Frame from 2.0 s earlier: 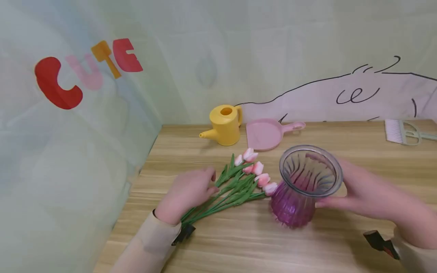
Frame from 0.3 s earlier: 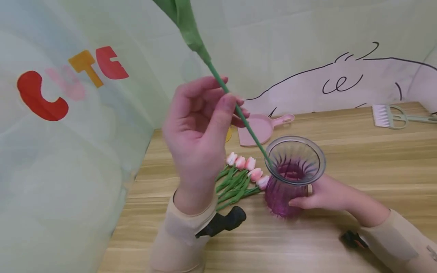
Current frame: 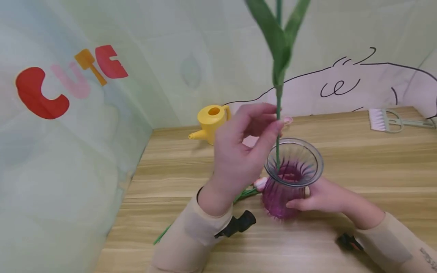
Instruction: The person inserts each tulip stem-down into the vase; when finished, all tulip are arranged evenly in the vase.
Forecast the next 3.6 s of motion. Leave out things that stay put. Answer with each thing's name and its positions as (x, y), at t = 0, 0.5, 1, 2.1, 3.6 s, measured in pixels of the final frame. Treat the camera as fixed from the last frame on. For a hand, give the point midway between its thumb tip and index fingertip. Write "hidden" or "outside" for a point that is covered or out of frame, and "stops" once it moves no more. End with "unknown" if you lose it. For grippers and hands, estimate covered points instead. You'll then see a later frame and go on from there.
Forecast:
pink tulip: (279, 80) (288, 152) stops
pale pink and cream tulip: hidden hidden (213, 183) (202, 176) (279, 75)
left hand: (270, 119) (244, 141) (212, 162) (185, 189) (270, 107)

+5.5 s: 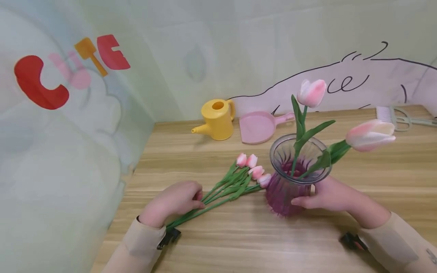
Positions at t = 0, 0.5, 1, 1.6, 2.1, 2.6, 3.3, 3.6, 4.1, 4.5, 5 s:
pink tulip: (218, 186) (216, 173) (226, 140) (233, 84) (258, 63) (323, 151) stops
deeper pink tulip: (226, 187) (226, 187) (226, 187) (226, 187) (226, 187) (226, 187) (226, 187) (226, 187) (226, 187) (225, 184) (221, 175)
left hand: (193, 202) (189, 189) (208, 165) (229, 125) (259, 109) (277, 136) (229, 156) (211, 174) (188, 202) (186, 201) (186, 194)

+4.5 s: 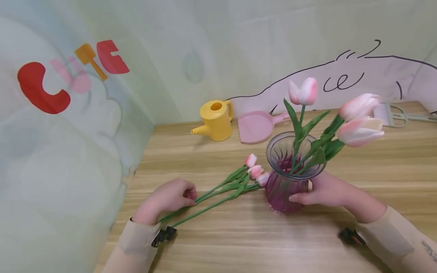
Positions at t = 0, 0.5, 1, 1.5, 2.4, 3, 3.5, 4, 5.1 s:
deeper pink tulip: (224, 184) (220, 175) (210, 123) (211, 38) (290, 150) (302, 144) stops
pale pink tulip: (230, 197) (230, 197) (230, 197) (230, 197) (230, 197) (230, 197) (230, 197) (230, 197) (223, 146)
left hand: (187, 201) (186, 195) (198, 168) (238, 113) (276, 145) (253, 150) (226, 179) (192, 215) (202, 196)

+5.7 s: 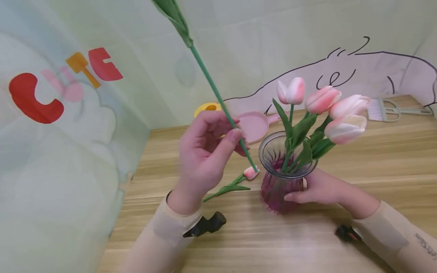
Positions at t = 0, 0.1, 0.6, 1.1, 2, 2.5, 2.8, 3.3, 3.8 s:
pale pink tulip: (190, 44) (206, 42) (251, 108) (272, 153) (273, 149) stops
pink tulip: (222, 191) (222, 191) (222, 191) (222, 191) (222, 191) (216, 191) (217, 187) (200, 145) (201, 82)
left hand: (231, 131) (245, 128) (264, 142) (270, 144) (193, 193) (182, 208) (185, 208) (188, 188) (223, 142)

